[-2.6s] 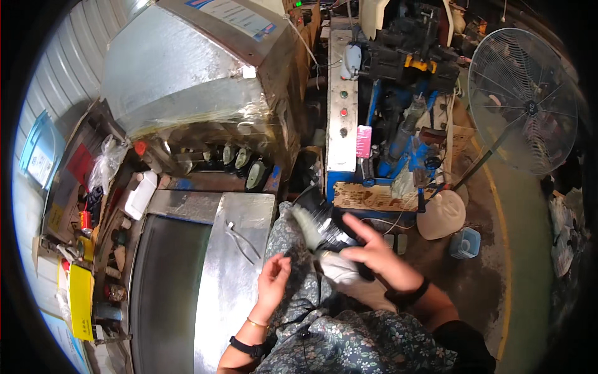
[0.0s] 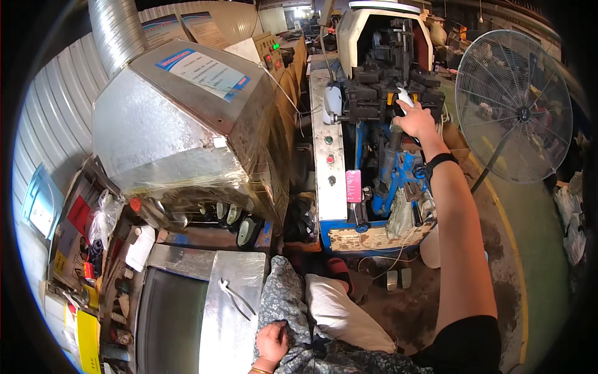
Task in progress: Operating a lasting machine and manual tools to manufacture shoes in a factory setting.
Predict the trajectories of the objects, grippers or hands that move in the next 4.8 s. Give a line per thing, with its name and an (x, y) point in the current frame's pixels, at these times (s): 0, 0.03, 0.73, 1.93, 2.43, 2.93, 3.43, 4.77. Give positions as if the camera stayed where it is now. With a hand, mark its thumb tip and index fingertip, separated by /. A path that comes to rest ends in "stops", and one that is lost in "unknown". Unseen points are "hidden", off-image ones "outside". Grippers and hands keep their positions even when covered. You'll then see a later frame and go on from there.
black patent shoe on a last with white insole: (406, 103) (405, 103) (405, 100) (410, 118) (323, 241) (288, 365) (219, 252) (201, 232)
black patent shoe on a last with white insole: hidden hidden hidden hidden outside outside outside (197, 370)
left hand: (284, 332)/(284, 326) (284, 332)/(284, 326) (285, 331)/(285, 326) (285, 331)/(285, 324) (290, 307)/(292, 296) (262, 339)/(269, 335) (230, 329)/(221, 321) outside
right hand: (398, 121)/(400, 101) (398, 121)/(400, 101) (397, 115)/(399, 95) (408, 148)/(406, 119) (335, 288)/(338, 257) (303, 361)/(291, 349) (212, 250)/(211, 239) (250, 323)/(245, 316)

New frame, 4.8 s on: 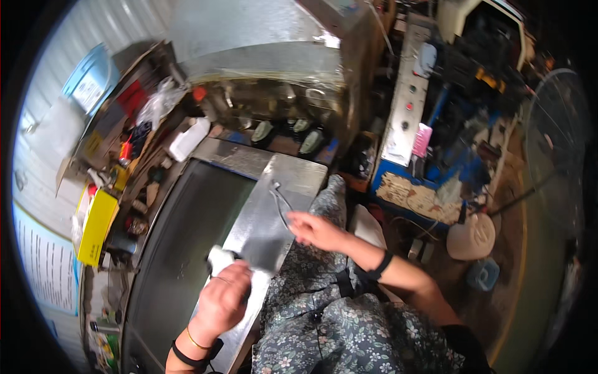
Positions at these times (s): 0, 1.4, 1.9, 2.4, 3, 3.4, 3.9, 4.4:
black patent shoe on a last with white insole: (224, 265) (338, 255) (327, 264) (332, 258) (320, 251) (304, 250) (308, 251) (310, 253)
left hand: (244, 295)/(248, 278) (341, 228)/(333, 211) (319, 231)/(315, 223) (323, 233)/(325, 217) (289, 228)/(301, 230) (297, 241)/(285, 231) (282, 207)/(306, 212) (288, 208)/(302, 212)
right hand: (294, 229)/(289, 222) (343, 230)/(341, 218) (335, 239)/(325, 253) (333, 248)/(337, 230) (325, 239)/(333, 223) (309, 242)/(321, 226) (321, 211)/(322, 225) (303, 205)/(308, 205)

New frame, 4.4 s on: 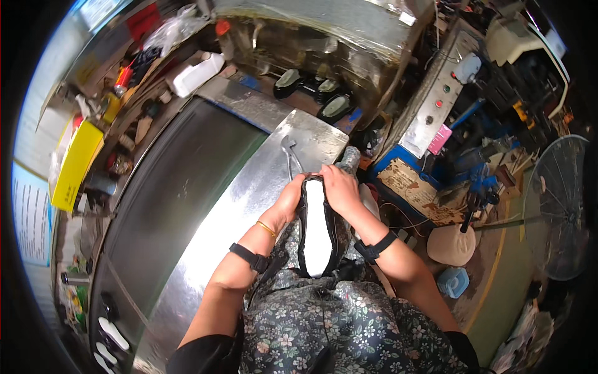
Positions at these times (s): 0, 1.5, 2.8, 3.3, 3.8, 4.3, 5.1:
black patent shoe on a last with white insole: (317, 225) (524, 147) (519, 123) (523, 117) (525, 118) stops
left hand: (303, 172)/(317, 179) (331, 238)/(335, 232) stops
right hand: (321, 172)/(325, 173) (516, 171)/(528, 153) (508, 134)/(516, 121) (515, 132)/(520, 117) (515, 132)/(520, 117) (520, 124)/(525, 116) (519, 125)/(529, 119)

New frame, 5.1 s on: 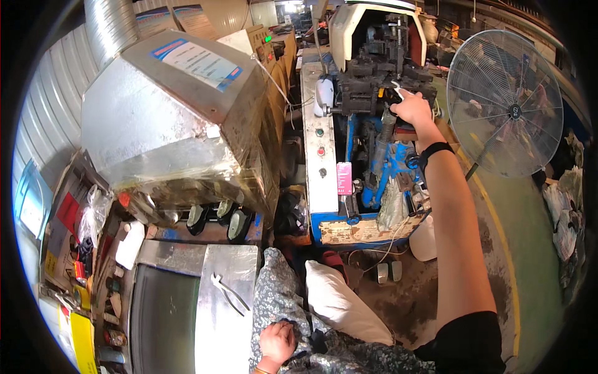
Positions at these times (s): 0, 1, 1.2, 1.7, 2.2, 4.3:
black patent shoe on a last with white insole: (400, 96) (408, 119) (408, 125) (265, 297) (280, 315) (183, 230)
black patent shoe on a last with white insole: hidden hidden hidden outside outside (283, 334)
left hand: (291, 331)/(291, 328) (292, 332)/(293, 328) (294, 333)/(294, 327) (209, 299)/(230, 283) (223, 343)/(217, 336) (276, 309)/(261, 294)
right hand: (394, 108)/(403, 90) (406, 152)/(417, 126) (404, 165)/(414, 139) (291, 355)/(272, 308) (282, 302)/(272, 299) (284, 321)/(287, 312)

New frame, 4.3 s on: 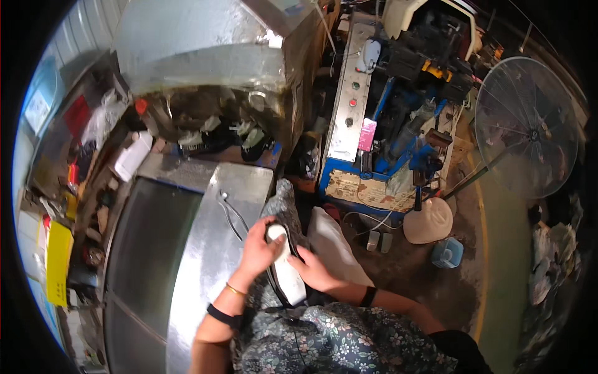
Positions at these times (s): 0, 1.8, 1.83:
left hand: (282, 236)/(270, 217) (251, 244)/(261, 248) (246, 237)/(261, 243)
right hand: (286, 252)/(289, 244) (283, 243)/(286, 230) (287, 236)/(287, 230)

